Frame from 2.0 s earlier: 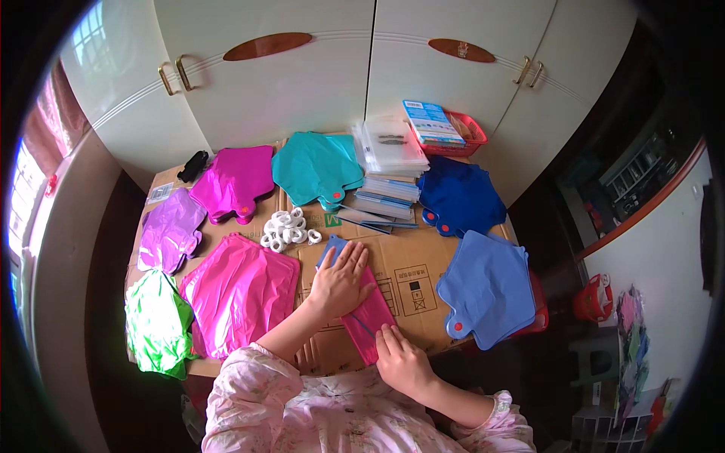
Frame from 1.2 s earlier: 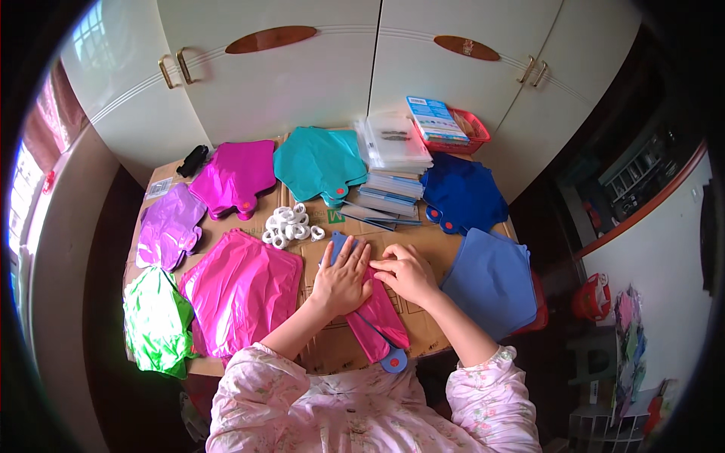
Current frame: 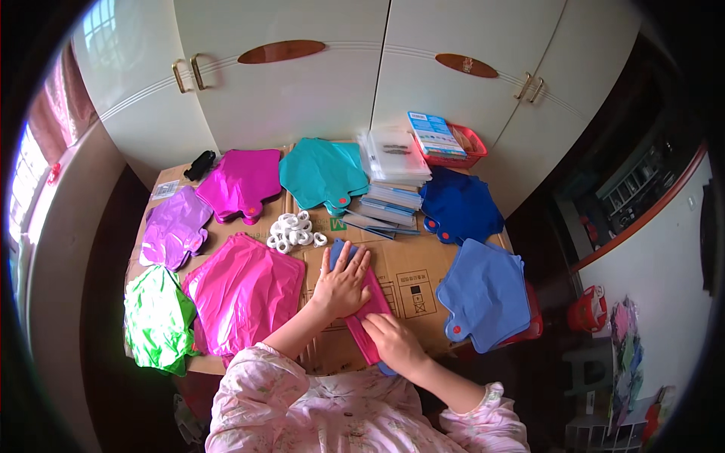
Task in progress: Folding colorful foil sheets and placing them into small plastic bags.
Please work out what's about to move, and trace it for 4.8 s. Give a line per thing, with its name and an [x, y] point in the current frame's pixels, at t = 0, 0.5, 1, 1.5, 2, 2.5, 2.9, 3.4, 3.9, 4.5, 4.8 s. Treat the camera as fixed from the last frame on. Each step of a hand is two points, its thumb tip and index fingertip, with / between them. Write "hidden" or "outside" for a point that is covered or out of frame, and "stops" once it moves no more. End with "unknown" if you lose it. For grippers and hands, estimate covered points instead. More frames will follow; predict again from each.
bundle of pink and blue foil balloons: [369, 310] [361, 301] [362, 299] [360, 297] [357, 300] [357, 302] [360, 305] [357, 303] [357, 308] [370, 330] [373, 334]
left hand: [366, 287]/[365, 251] [344, 292]/[316, 263] [351, 306]/[332, 292] [346, 309]/[334, 304] [348, 309]/[334, 305] [347, 311]/[335, 307] [347, 316]/[339, 309] [346, 312]/[331, 310] [341, 312]/[336, 306] [334, 326]/[344, 306] [335, 332]/[346, 311]
right hand: [375, 335]/[367, 323] [371, 338]/[367, 323] [370, 339]/[363, 315] [363, 334]/[354, 312] [372, 323]/[368, 311] [371, 321]/[371, 306] [373, 320]/[375, 304] [374, 323]/[371, 305] [374, 322]/[373, 304] [368, 335]/[373, 309] [367, 336]/[372, 308]

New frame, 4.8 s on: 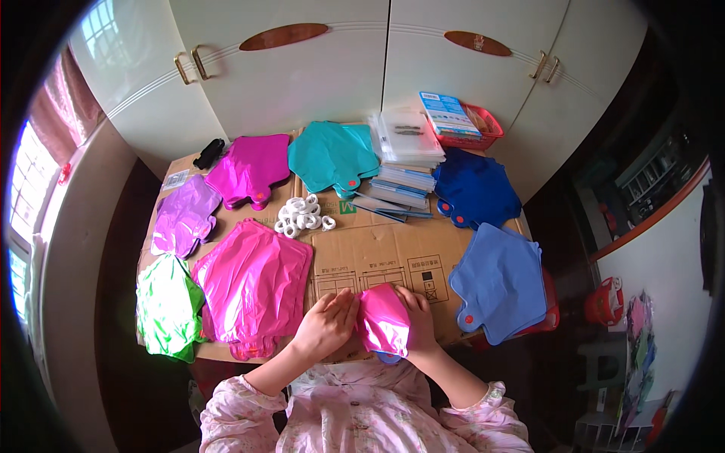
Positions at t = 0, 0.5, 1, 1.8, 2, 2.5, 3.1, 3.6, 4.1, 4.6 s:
bundle of pink and blue foil balloons: [383, 322] [385, 324] [386, 327] [377, 332] [373, 331] [371, 340] [370, 331] [371, 335] [372, 331] [380, 316]
left hand: [343, 319]/[355, 298] [344, 327]/[354, 300] [344, 327]/[355, 302] [347, 330]/[354, 303] [349, 346]/[361, 324] [363, 372]/[368, 364] [343, 333]/[345, 325] [343, 332]/[345, 330] [346, 331]/[346, 326] [359, 311]/[358, 304]
right hand: [377, 324]/[382, 295] [393, 292]/[381, 280] [388, 294]/[374, 290] [366, 332]/[362, 292] [366, 336]/[361, 293] [366, 367]/[368, 307] [390, 336]/[397, 336] [397, 327]/[392, 334] [396, 326]/[400, 321] [397, 300]/[399, 292]

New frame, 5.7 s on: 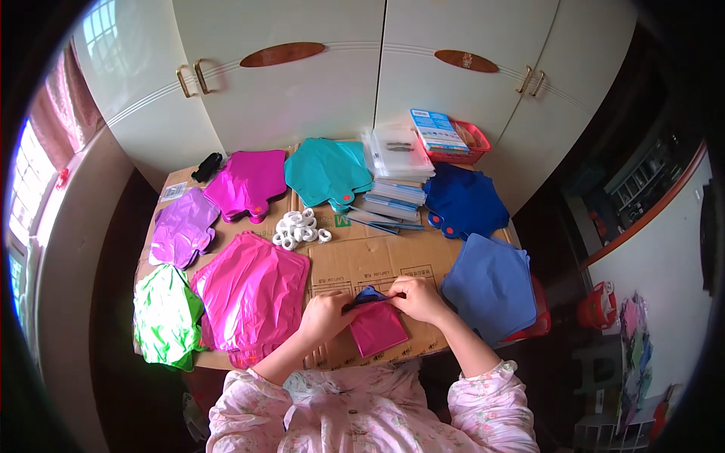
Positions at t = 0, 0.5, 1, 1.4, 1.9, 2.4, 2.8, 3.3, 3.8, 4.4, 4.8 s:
left hand: [355, 313]/[350, 305] [359, 311]/[357, 301] [349, 329]/[350, 323] [351, 332]/[349, 331] [351, 331]/[350, 326] [351, 334]/[351, 330] [349, 335]/[352, 326] [350, 341]/[353, 325] [341, 346]/[351, 323] [350, 355]/[347, 316] [346, 255]/[354, 236]
right hand: [391, 299]/[390, 295] [390, 302]/[388, 296] [392, 304]/[391, 302] [379, 314]/[379, 311] [383, 309]/[382, 305] [380, 320]/[377, 308] [381, 320]/[378, 311] [384, 314]/[385, 306] [380, 324]/[372, 306] [369, 341]/[371, 308] [365, 348]/[368, 311]

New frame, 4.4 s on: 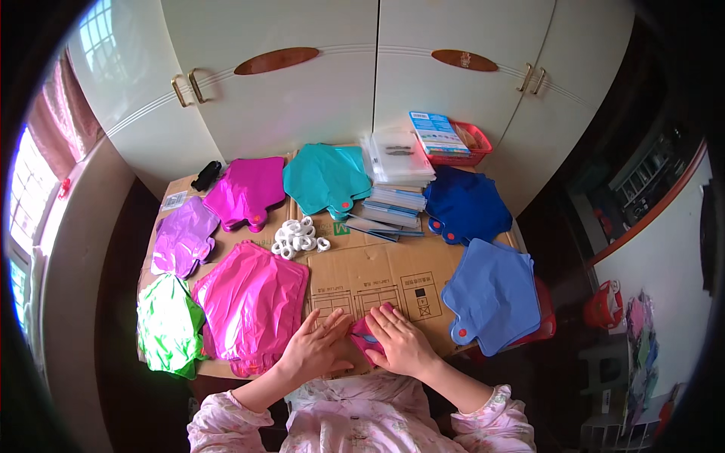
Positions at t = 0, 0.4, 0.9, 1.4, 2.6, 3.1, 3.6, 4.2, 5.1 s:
bundle of pink and blue foil balloons: [369, 334] [365, 336] [367, 341] [369, 346] [350, 320] [355, 318] [357, 318] stops
cardboard backing card with blue flap: hidden hidden [379, 238] [381, 243] [365, 289] [364, 294] [351, 305] [359, 309] [361, 302]
left hand: [351, 364]/[347, 326] [346, 264]/[354, 245] [358, 256]/[365, 233] [365, 253]/[365, 250] [340, 360]/[339, 346] [343, 360]/[345, 339] [347, 366]/[347, 336] [362, 381]/[371, 347] [379, 376]/[379, 342]

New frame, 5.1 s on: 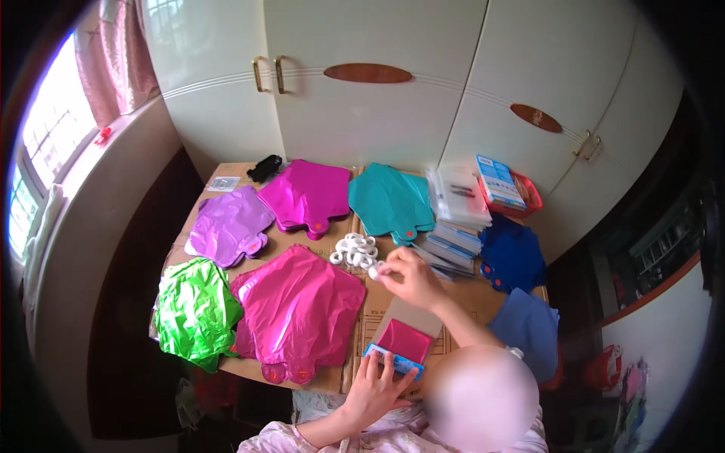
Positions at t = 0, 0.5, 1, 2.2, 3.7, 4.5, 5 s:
white ribbon coil: [377, 271] [414, 318] [409, 332] hidden hidden hidden hidden
clear plastic bag: hidden hidden hidden hidden [455, 193] [464, 268] [456, 298]
left hand: [408, 401]/[417, 368] [406, 401]/[417, 371] [406, 402]/[417, 371] [397, 383]/[415, 367] [396, 373]/[406, 360] [395, 363]/[398, 357] [384, 371]/[383, 365]
right hand: [380, 278]/[381, 274] [418, 330]/[424, 306] [409, 340]/[410, 324] [401, 326]/[402, 311] [461, 213]/[463, 212] [447, 298]/[450, 295] [442, 324]/[449, 311]

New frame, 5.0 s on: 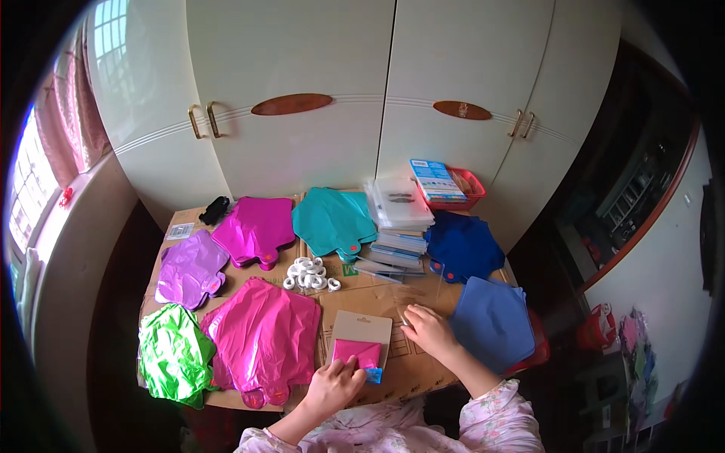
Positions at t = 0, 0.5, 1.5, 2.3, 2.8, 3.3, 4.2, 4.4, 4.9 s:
bundle of pink and blue foil balloons: [357, 354] [357, 358] [373, 368] [375, 349] [380, 350] [374, 359] [371, 369] stops
cardboard backing card with blue flap: [359, 342] [359, 346] [375, 353] [377, 337] [383, 338] [376, 347] [372, 357] stops
clear plastic bag: [412, 299] [419, 299] [408, 304] [389, 298] [388, 295] [386, 310] [384, 313] [384, 310] [398, 313]
left hand: [356, 379]/[354, 374] [357, 385]/[357, 379] [366, 396]/[369, 391] [373, 375]/[377, 371] [376, 379]/[376, 376] [372, 387]/[372, 384] [367, 397]/[369, 394] stops
right hand: [405, 326]/[408, 312] [410, 326]/[408, 321] [389, 331]/[389, 330] [389, 332]/[386, 325] [406, 344]/[390, 336] [401, 354]/[393, 342] [389, 331]/[386, 311] [382, 355]/[380, 339] [387, 356]/[384, 345]

